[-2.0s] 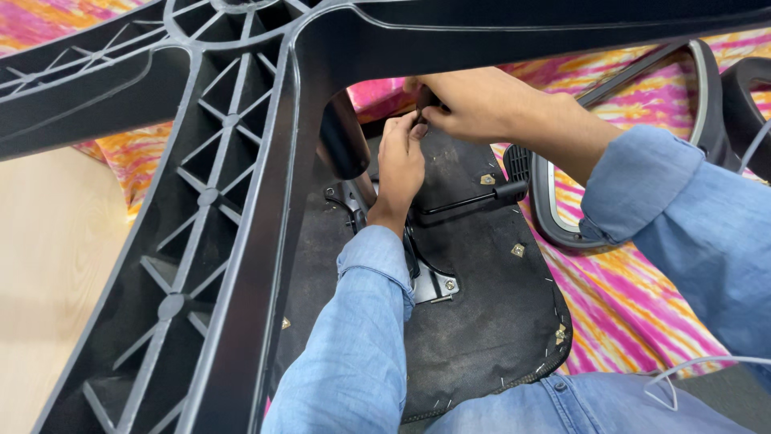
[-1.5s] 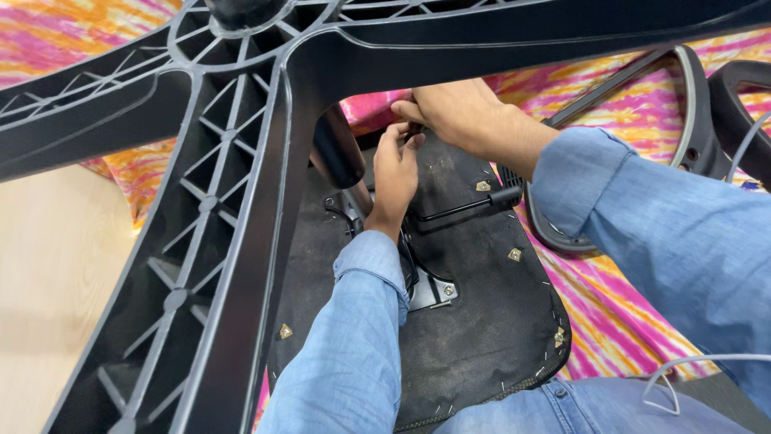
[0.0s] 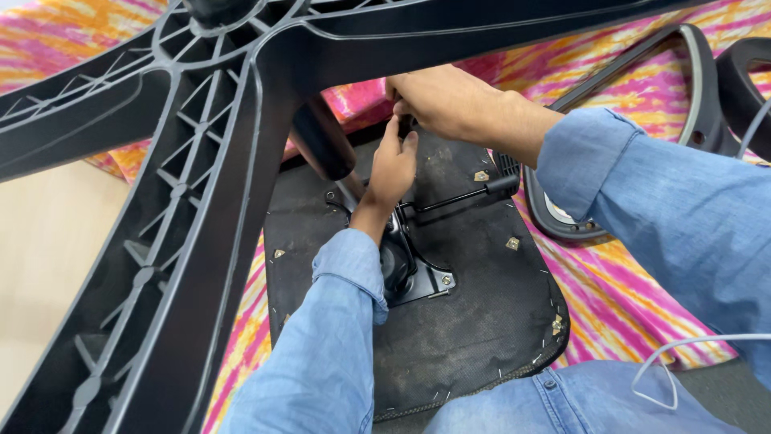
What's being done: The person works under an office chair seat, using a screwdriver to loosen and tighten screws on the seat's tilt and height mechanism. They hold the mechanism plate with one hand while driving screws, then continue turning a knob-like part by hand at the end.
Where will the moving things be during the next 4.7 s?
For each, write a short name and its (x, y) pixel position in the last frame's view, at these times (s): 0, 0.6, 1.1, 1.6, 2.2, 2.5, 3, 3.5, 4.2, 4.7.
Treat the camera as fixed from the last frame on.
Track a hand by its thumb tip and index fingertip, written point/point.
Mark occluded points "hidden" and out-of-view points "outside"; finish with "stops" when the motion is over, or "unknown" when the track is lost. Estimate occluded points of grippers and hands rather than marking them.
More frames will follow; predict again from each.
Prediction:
black-handled screwdriver: (406, 124) (403, 121) (404, 104) (413, 112) (412, 105) (415, 120) (417, 115) (415, 110) stops
left hand: (413, 134)/(399, 116) (420, 131)/(412, 124) (411, 126)/(405, 120) (420, 127)/(401, 98) (421, 120)/(400, 95) (388, 188)/(379, 169) (342, 155)/(351, 148) (393, 125)/(404, 122) (411, 113)/(422, 109) (415, 111)/(425, 106)
right hand: (396, 110)/(400, 97) (411, 134)/(403, 116) (404, 115)/(409, 87) (392, 113)/(420, 90) (410, 107)/(404, 84) (399, 101)/(417, 86) (402, 74)/(409, 85) (414, 83)/(420, 83) (407, 96)/(405, 78) (410, 89)/(411, 78)

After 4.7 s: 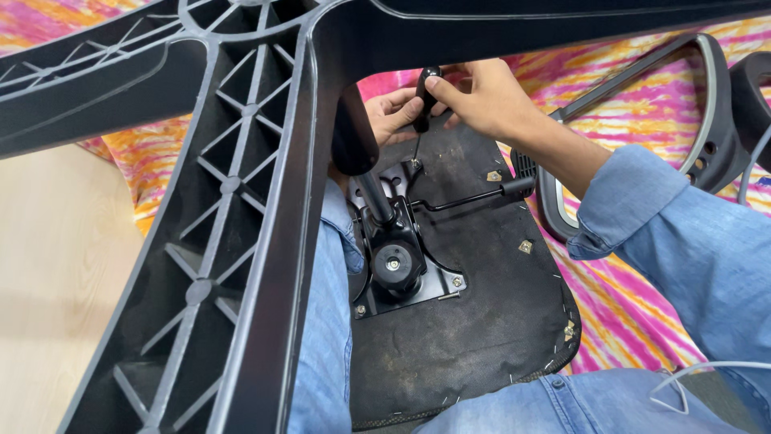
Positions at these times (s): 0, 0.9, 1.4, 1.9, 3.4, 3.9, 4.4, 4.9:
black-handled screwdriver: (424, 104) (436, 109) (424, 109) (430, 107) (402, 87) (409, 98) (421, 109) (420, 110)
left hand: (427, 106)/(436, 101) (418, 112)/(425, 105) (410, 106)/(414, 98) (388, 241)/(389, 244) (415, 92)/(399, 78) (400, 127)/(391, 130) (412, 133)/(426, 106) (413, 134)/(430, 103)
right hand: (427, 82)/(427, 70) (417, 96)/(448, 96) (423, 91)/(431, 72) (419, 87)/(433, 74) (407, 76)/(411, 70) (415, 93)/(402, 67) (403, 107)/(453, 89) (413, 113)/(414, 76)

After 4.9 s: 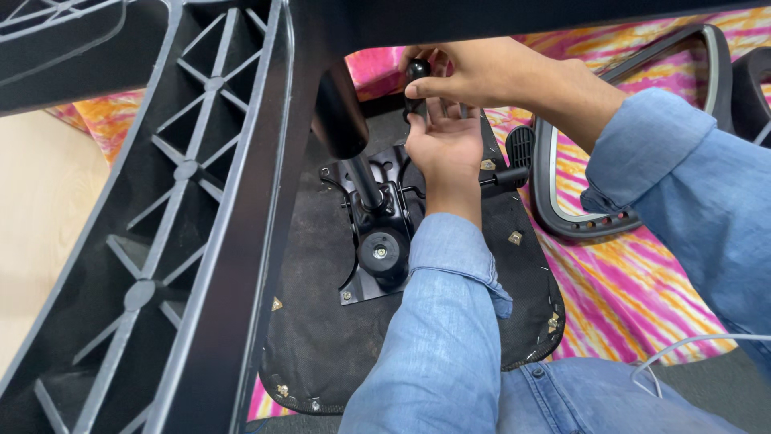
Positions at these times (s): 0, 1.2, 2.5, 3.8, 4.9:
black-handled screwdriver: (416, 92) (389, 98) (404, 89) (415, 89) (420, 87)
left hand: (408, 117)/(426, 85) (382, 119)/(398, 75) (394, 105)/(419, 69) (397, 107)/(420, 74) (409, 112)/(420, 77)
right hand: (408, 95)/(410, 56) (386, 104)/(386, 67) (407, 76)/(410, 62) (398, 83)/(404, 51) (403, 88)/(424, 62)

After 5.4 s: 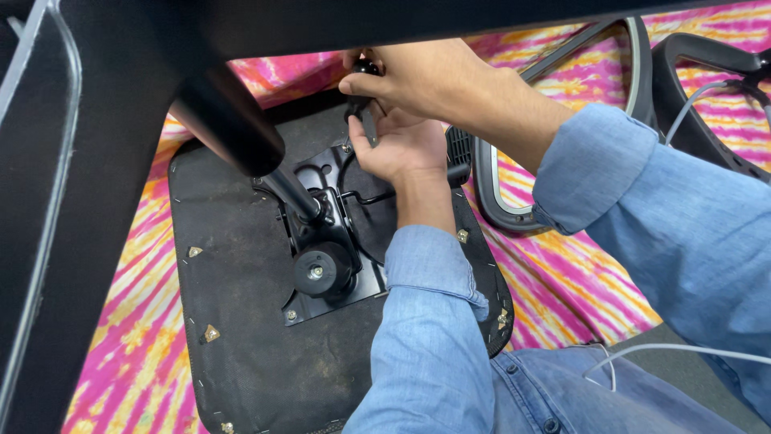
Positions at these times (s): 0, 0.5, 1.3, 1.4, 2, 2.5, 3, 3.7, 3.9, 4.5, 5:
left hand: (348, 117)/(365, 71) (327, 121)/(363, 81) (338, 118)/(365, 75) (341, 115)/(363, 72) (345, 114)/(358, 71) (333, 115)/(365, 72) (331, 113)/(363, 75) (329, 118)/(352, 76) (347, 108)/(358, 72) (335, 108)/(352, 69) (338, 114)/(356, 73)
right hand: (345, 91)/(358, 62) (359, 108)/(349, 79) (339, 95)/(348, 64) (335, 91)/(356, 60) (339, 91)/(353, 62) (347, 91)/(342, 60) (348, 95)/(340, 69) (345, 97)/(347, 54) (334, 80)/(343, 50) (331, 86)/(347, 52) (333, 87)/(359, 63)

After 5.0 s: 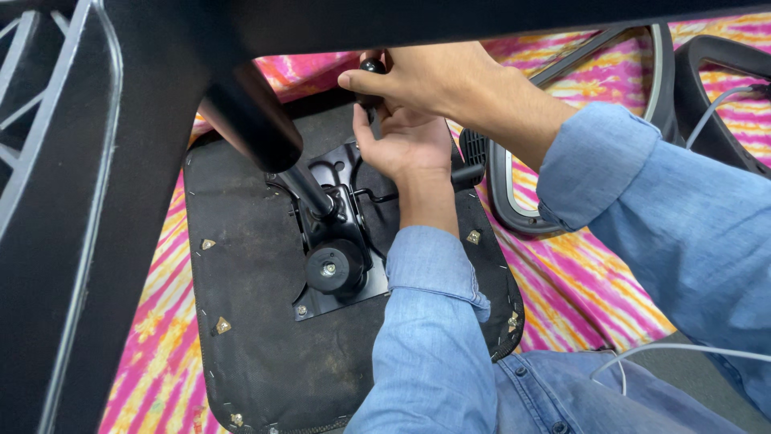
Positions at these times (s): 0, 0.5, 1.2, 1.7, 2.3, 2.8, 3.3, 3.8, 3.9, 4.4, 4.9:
right hand: (349, 84)/(375, 60) (350, 88)/(373, 57) (351, 89)/(366, 51) (346, 90)/(355, 42) (349, 95)/(350, 48) (341, 91)/(354, 45) (342, 95)/(350, 39) (349, 95)/(376, 65) (359, 97)/(361, 48) (339, 97)/(352, 46) (344, 97)/(371, 60)

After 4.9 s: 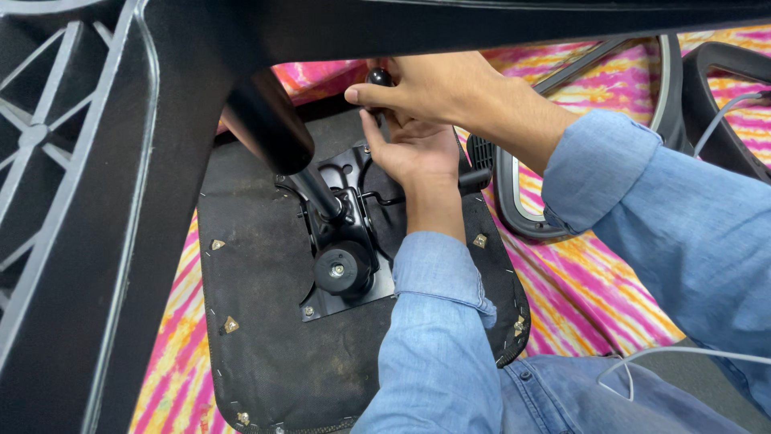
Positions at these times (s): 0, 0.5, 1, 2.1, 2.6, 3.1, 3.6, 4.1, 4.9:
black-handled screwdriver: (377, 93) (373, 95) (377, 95) (378, 95) (373, 96) (377, 98) (372, 116) (369, 105) (369, 108)
left hand: (358, 114)/(379, 77) (360, 123)/(378, 83) (364, 124)/(379, 84) (366, 120)/(380, 85) (356, 121)/(381, 88) (360, 114)/(387, 88) (375, 110)/(385, 85) (347, 122)/(386, 100) (351, 126)/(385, 89)
right hand: (353, 101)/(380, 65) (352, 100)/(385, 70) (359, 107)/(382, 79) (362, 102)/(369, 75) (370, 117)/(357, 82) (384, 115)/(364, 86) (354, 88)/(367, 56) (371, 123)/(383, 87) (364, 122)/(386, 101)

